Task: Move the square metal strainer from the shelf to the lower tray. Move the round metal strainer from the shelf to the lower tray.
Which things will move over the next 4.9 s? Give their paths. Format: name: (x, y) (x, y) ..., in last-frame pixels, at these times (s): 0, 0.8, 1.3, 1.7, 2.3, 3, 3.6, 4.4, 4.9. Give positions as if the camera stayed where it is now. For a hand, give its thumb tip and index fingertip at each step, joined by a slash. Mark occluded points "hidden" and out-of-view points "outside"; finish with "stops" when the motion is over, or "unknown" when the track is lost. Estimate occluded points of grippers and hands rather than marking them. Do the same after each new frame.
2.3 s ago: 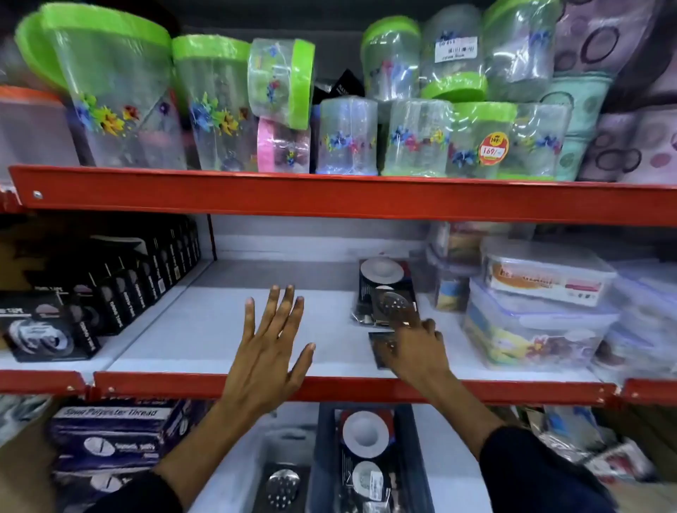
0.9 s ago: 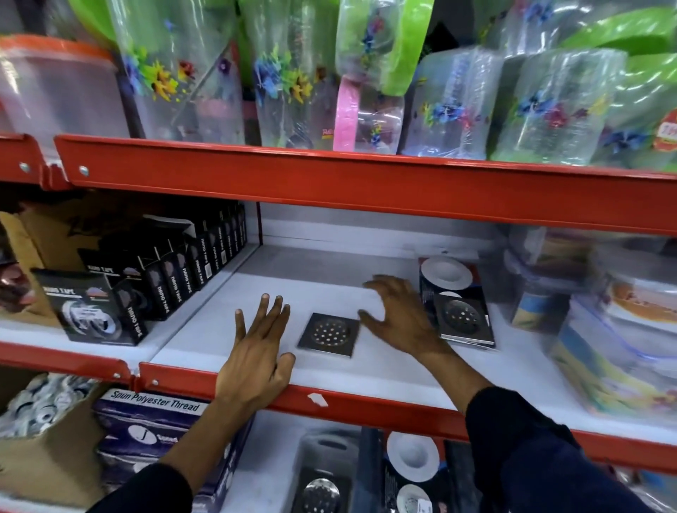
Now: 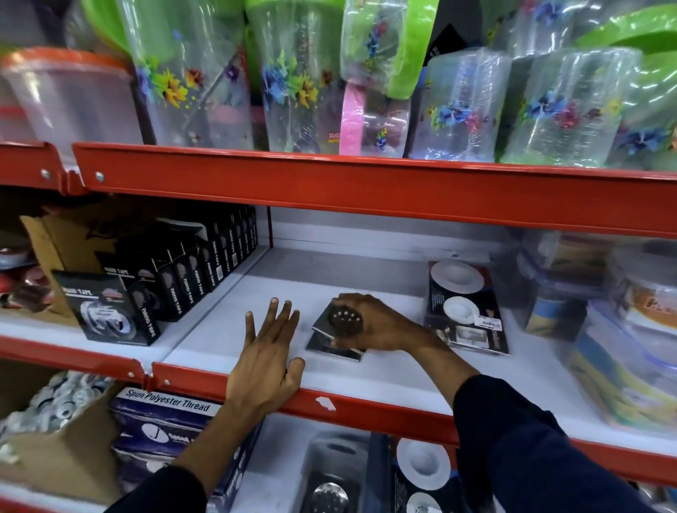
metal strainer with round perforated cup: (343, 320) (341, 336) (341, 336) (341, 336) (341, 336) (338, 328) (332, 488) (321, 504) outside
left hand: (296, 357)/(295, 309) (311, 356)/(311, 308) (440, 331)/(421, 310) (466, 373)/(437, 341) (347, 336)/(337, 304) (284, 336)/(282, 307) (288, 344)/(281, 320) (290, 338)/(283, 314) (286, 343)/(282, 314)
right hand: (330, 347)/(331, 309) (381, 329)/(391, 283) (491, 333)/(505, 317) (514, 370)/(524, 384) (407, 360)/(415, 315) (337, 357)/(346, 301) outside/(335, 463) outside/(326, 467) (320, 384)/(323, 341)

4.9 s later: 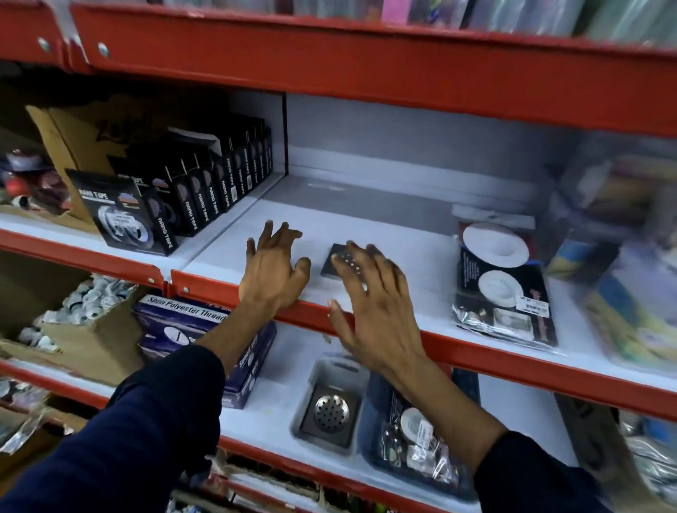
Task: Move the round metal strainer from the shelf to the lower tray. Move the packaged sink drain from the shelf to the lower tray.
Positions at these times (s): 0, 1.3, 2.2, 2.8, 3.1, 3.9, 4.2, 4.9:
square metal drain strainer: (343, 263) (336, 371) (323, 410) (335, 415) stops
packaged white sink drain set: (501, 280) (501, 280) (501, 280) (501, 280) (501, 280) (520, 307) (495, 412) (445, 432)
left hand: (301, 261)/(298, 235) (298, 260)/(296, 229) (297, 259)/(296, 228) (321, 266)/(320, 232) (404, 276)/(408, 244) (456, 329)/(451, 298) (422, 427)/(419, 408) (398, 437)/(395, 415)
right hand: (335, 299)/(340, 259) (320, 407)/(342, 336) (316, 401)/(316, 372) (399, 276)/(418, 237) (476, 278)/(494, 243) (564, 342)/(559, 314) (527, 462)/(520, 426) (464, 448)/(472, 433)

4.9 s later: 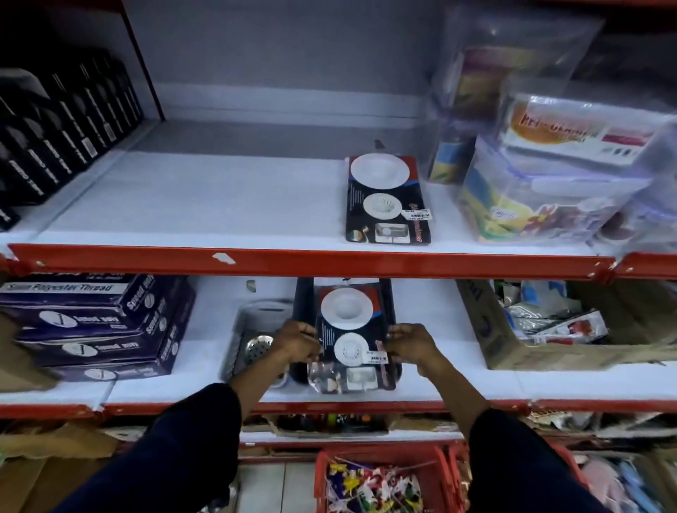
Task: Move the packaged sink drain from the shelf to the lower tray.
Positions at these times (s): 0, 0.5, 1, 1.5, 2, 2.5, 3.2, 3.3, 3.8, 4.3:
packaged white sink drain set: (385, 199) (385, 199) (385, 199) (388, 186) (370, 297) (356, 376) (347, 328) stops
left hand: (319, 355)/(316, 339) (328, 322)/(337, 304) (358, 208)/(345, 181) (341, 203)/(334, 185) (313, 321)/(306, 306) (312, 406)/(315, 383) (335, 359)/(314, 328) (336, 358)/(313, 331) (257, 354)/(271, 326) (262, 357)/(267, 354)
right hand: (378, 348)/(386, 335) (393, 296)/(379, 282) (400, 207)/(415, 178) (420, 205)/(424, 189) (411, 323)/(407, 308) (391, 404)/(384, 386) (369, 362)/(371, 336) (373, 363)/(371, 335) (349, 368)/(331, 351) (342, 379)/(326, 375)

